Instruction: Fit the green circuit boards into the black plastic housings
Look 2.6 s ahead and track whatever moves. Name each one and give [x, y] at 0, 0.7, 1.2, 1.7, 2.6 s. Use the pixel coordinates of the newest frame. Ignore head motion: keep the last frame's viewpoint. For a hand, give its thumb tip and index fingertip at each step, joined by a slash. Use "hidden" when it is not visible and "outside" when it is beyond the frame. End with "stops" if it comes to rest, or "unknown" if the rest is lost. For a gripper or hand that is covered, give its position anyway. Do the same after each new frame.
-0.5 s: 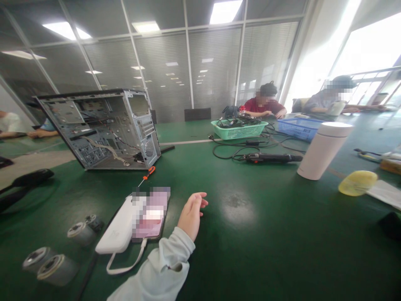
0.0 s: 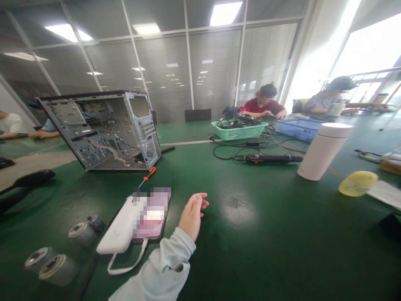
black plastic housing: hidden [234, 210] [223, 210] [227, 206] [233, 205]
left hand: [201, 195]/[208, 197] [198, 194]/[206, 197] [198, 191]/[205, 203] [198, 190]/[207, 204] [216, 207]/[214, 200]

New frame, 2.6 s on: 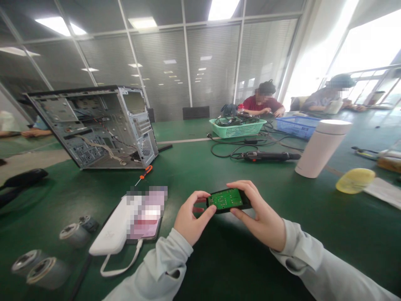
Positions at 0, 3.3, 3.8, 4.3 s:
green circuit board with small display: [225, 199] [199, 192] [202, 189] [214, 200]
left hand: [213, 206]/[211, 199] [193, 195]/[210, 197] [197, 193]/[207, 195] [215, 211]/[209, 198]

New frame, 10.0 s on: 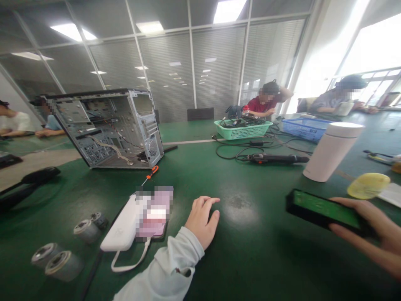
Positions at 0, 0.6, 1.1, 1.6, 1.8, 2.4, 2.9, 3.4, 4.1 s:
green circuit board with small display: [326, 208] [222, 207] [222, 214] [223, 221] [227, 207] [232, 201] [235, 203] [232, 207] [215, 193]
black plastic housing: [326, 215] [224, 210] [233, 212] [226, 224] [230, 209] [235, 206] [238, 209] stops
left hand: [216, 212]/[221, 203] [199, 189]/[209, 205] [193, 188]/[204, 210] [195, 186]/[206, 200] [207, 194]/[211, 193] [218, 207]/[217, 196] [219, 208]/[219, 199] [231, 219]/[224, 200] [206, 191]/[213, 194]
right hand: [319, 225]/[315, 203] [229, 218]/[227, 200] [237, 205]/[232, 223] [234, 229]/[224, 215] [240, 214]/[233, 199] [242, 211]/[240, 192] [239, 211]/[238, 191] [238, 214]/[236, 195] [237, 214]/[236, 188]

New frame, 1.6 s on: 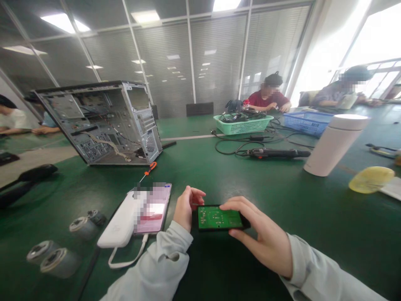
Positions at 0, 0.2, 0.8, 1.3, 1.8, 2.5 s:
green circuit board with small display: [220, 217] [225, 203] [230, 197] [233, 199] [230, 203] [213, 189]
black plastic housing: [223, 220] [228, 205] [233, 202] [236, 205] [235, 208] [237, 206]
left hand: [192, 182]/[203, 196] [204, 190]/[208, 189] [216, 203]/[215, 192] [216, 204]/[216, 195] [228, 215]/[222, 195] [203, 187]/[210, 190]
right hand: [232, 225]/[222, 211] [238, 210]/[231, 195] [240, 207]/[238, 188] [237, 207]/[236, 187] [236, 209]/[234, 191] [235, 210]/[234, 184]

